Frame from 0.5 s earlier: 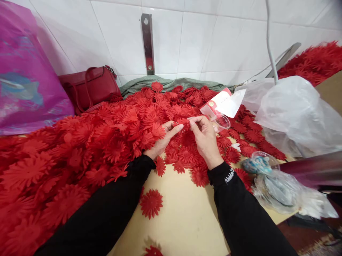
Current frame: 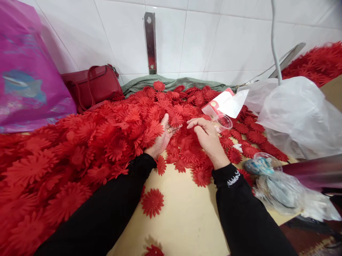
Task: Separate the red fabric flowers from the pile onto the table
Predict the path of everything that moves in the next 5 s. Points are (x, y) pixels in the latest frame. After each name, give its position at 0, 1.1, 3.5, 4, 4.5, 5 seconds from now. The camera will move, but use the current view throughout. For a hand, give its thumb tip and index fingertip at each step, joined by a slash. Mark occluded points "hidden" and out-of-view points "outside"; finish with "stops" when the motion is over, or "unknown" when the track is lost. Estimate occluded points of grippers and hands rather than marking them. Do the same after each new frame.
red fabric flower: (176, 128) (187, 120) (191, 131) (187, 129) (181, 131) (182, 132)
left hand: (172, 113)/(177, 119) (182, 123)/(178, 119) (194, 137)/(195, 124) (189, 133)/(191, 129) (186, 131)/(186, 127) (190, 131)/(191, 126)
right hand: (195, 127)/(189, 128) (193, 121)/(199, 115) unknown

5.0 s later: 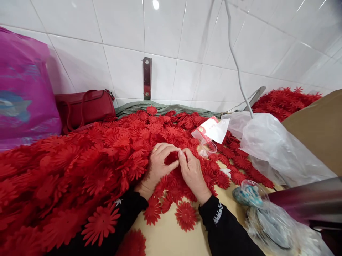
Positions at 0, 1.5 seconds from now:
red fabric flower: (172, 157) (176, 149)
left hand: (179, 157)/(180, 152) (177, 151)/(172, 144)
right hand: (180, 152)/(180, 160) (174, 158)/(181, 141)

